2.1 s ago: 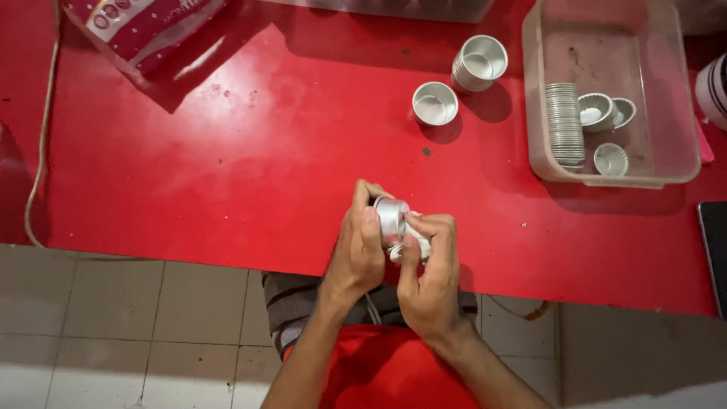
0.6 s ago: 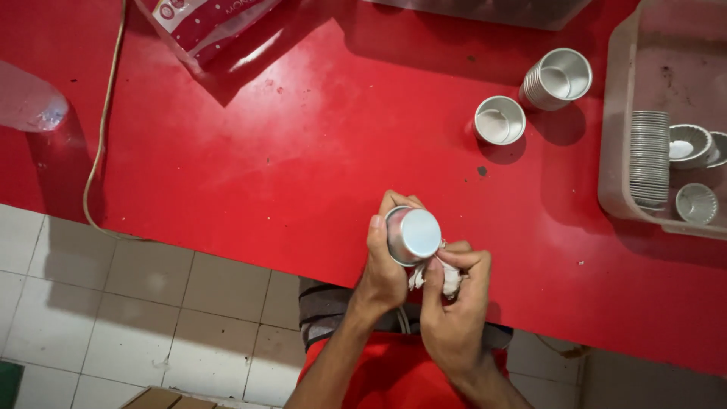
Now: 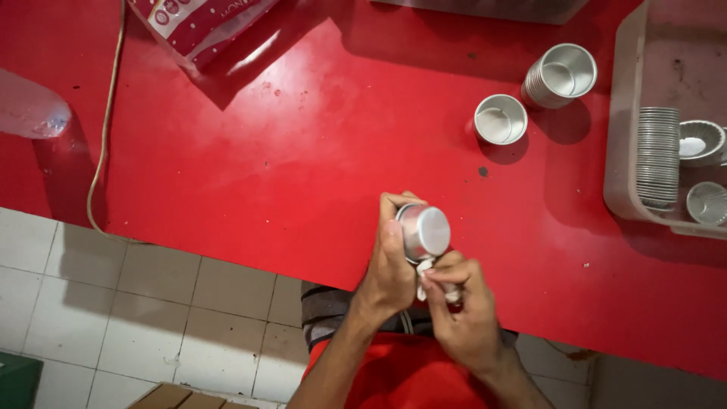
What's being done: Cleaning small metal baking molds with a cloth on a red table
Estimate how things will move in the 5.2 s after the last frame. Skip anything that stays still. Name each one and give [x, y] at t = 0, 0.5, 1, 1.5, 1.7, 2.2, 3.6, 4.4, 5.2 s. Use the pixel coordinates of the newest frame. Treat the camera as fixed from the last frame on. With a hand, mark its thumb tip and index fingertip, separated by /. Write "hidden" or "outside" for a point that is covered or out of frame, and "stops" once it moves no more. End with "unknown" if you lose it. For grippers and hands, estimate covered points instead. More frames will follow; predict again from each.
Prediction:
small smooth metal baking cup: [423, 233] [381, 229] [379, 208] [480, 238] [481, 236] [446, 235] [434, 239] [434, 230] [430, 235]
crumpled white cloth: [437, 282] [519, 246] [527, 248] [511, 272] [515, 271] [522, 252] hidden [440, 258] [439, 262]
left hand: [388, 225]/[416, 214] [354, 205]/[397, 207] [340, 198]/[396, 174] [488, 268]/[473, 210] [486, 266]/[470, 215] [417, 231]/[447, 201] [411, 212]/[439, 225] [413, 216]/[437, 220] [405, 203]/[436, 227]
right hand: [427, 282]/[432, 278] [526, 238]/[536, 226] [540, 245]/[533, 228] [482, 266]/[491, 245] [486, 266]/[495, 243] [522, 254]/[519, 230] [461, 273]/[430, 263] [435, 244]/[434, 228] [471, 239]/[431, 229]

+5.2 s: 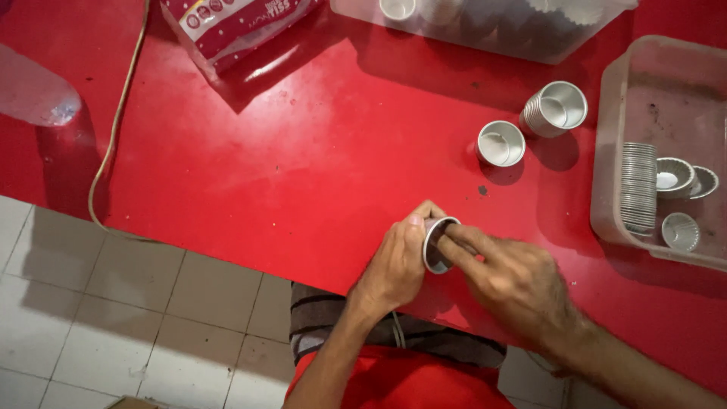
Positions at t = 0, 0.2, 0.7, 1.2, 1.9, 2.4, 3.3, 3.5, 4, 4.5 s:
small smooth metal baking cup: [440, 244] [447, 249] [441, 248] [431, 242] [433, 245] [432, 250] [433, 249] [435, 248] [442, 254] [426, 256]
crumpled white cloth: [444, 271] [444, 272] [444, 275] [488, 256] [462, 246] [442, 219] [452, 224] [457, 274] [475, 262] [420, 221]
left hand: [419, 212]/[444, 237] [430, 229]/[446, 235] [418, 220]/[446, 235] [404, 212]/[441, 232] [407, 214]/[444, 251] [410, 215]/[444, 239] [407, 221]/[441, 233] [415, 232]/[434, 230] [423, 235]/[443, 236] [415, 224]/[436, 238]
right hand: [475, 251]/[439, 239] [457, 276]/[439, 268] [442, 285]/[434, 271] [494, 273]/[493, 256] [454, 243]/[453, 239] [443, 230]/[439, 229] [452, 238]/[453, 234] [445, 266]/[447, 266] [454, 251]/[460, 249] [430, 242]/[415, 244]

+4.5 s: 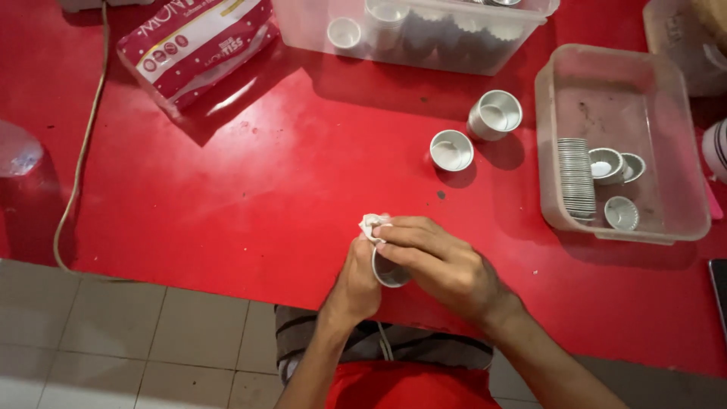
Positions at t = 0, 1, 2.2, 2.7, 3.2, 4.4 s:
crumpled white cloth: [374, 227] [414, 286] [399, 228] [405, 236] [426, 276] [428, 268]
left hand: [377, 233]/[401, 244] [379, 252]/[393, 237] [372, 236]/[401, 250] [372, 235]/[402, 245] [358, 247]/[389, 247] [370, 236]/[398, 248]
right hand: [386, 246]/[371, 249] [401, 275]/[397, 273] [398, 237]/[392, 227] [402, 239]/[395, 238] [411, 271]/[415, 264] [416, 273]/[412, 265]

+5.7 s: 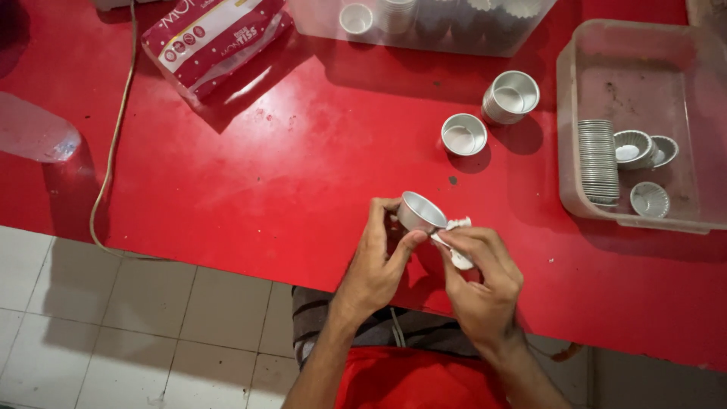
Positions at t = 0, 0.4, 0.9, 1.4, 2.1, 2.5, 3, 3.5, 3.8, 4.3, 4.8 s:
small smooth metal baking cup: [421, 214] [411, 208] [414, 207] [421, 210] [383, 201] [389, 183] [497, 19] [529, 6] outside outside [589, 26]
crumpled white cloth: [458, 243] [409, 227] [439, 210] [445, 232] [492, 211] [469, 151] outside outside outside [651, 76] [646, 263]
left hand: [420, 230]/[409, 211] [405, 235]/[401, 205] [424, 225]/[407, 195] [426, 232]/[412, 189] [366, 220]/[376, 184] [355, 169]/[392, 185] outside outside outside outside outside/[589, 33]
right hand: [436, 241]/[441, 235] [406, 229]/[395, 211] [416, 205]/[419, 193] [432, 228]/[422, 219] [493, 209]/[490, 206] [463, 141]/[476, 138] outside outside outside [641, 129]/[609, 39] [627, 217]/[607, 195]

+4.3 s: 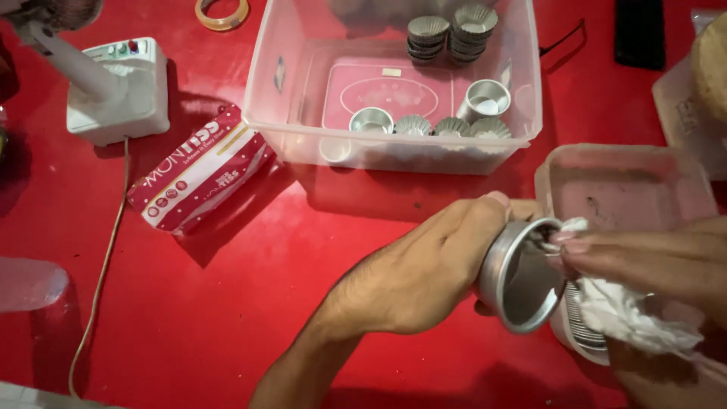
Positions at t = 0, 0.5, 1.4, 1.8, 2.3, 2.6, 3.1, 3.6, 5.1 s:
small smooth metal baking cup: [525, 275] [537, 317] [484, 287] [478, 264] [489, 254] [474, 243] [327, 380] [307, 392] [319, 392]
crumpled white cloth: [619, 302] [662, 373] [573, 335] [552, 326] [553, 301] [593, 257] outside [323, 408] [330, 393]
left hand: [511, 193]/[519, 281] [506, 241]/[542, 298] [466, 211]/[461, 277] [464, 191]/[462, 264] [460, 216]/[474, 242] [442, 201]/[461, 237] [283, 363]/[331, 361] [276, 382]/[321, 372] [285, 378]/[329, 377]
right hand: [616, 354]/[572, 253] [635, 319]/[610, 289] [448, 260]/[442, 257] [510, 301]/[480, 292] [515, 273]/[496, 250] [566, 247]/[543, 229] outside outside [348, 395]/[328, 387]

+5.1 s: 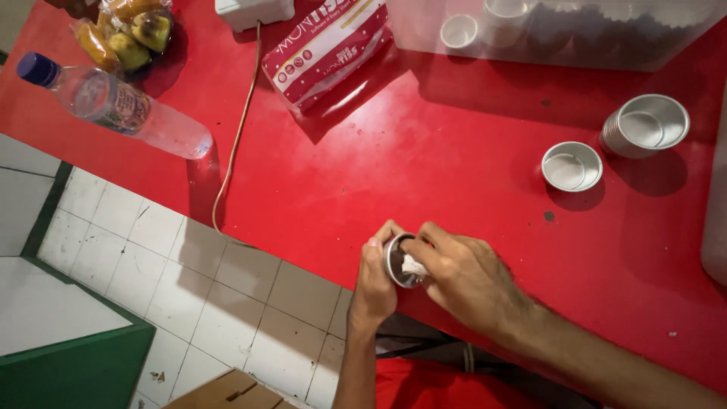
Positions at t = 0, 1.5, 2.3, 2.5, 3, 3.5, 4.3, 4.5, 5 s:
crumpled white cloth: [413, 266] [421, 280] [418, 269] [422, 283] [422, 281] [420, 279] [414, 279] [422, 286] [420, 278]
left hand: [376, 240]/[414, 252] [380, 239]/[413, 254] [378, 240]/[413, 253] [378, 239]/[414, 253] [375, 239]/[410, 256] stops
right hand: [430, 273]/[413, 258] [422, 284]/[406, 281] [429, 281]/[416, 266] [429, 284]/[409, 279] [427, 279]/[411, 270] [423, 274]/[412, 273] [427, 263]/[397, 264] [437, 281]/[410, 274] [436, 268]/[407, 262]

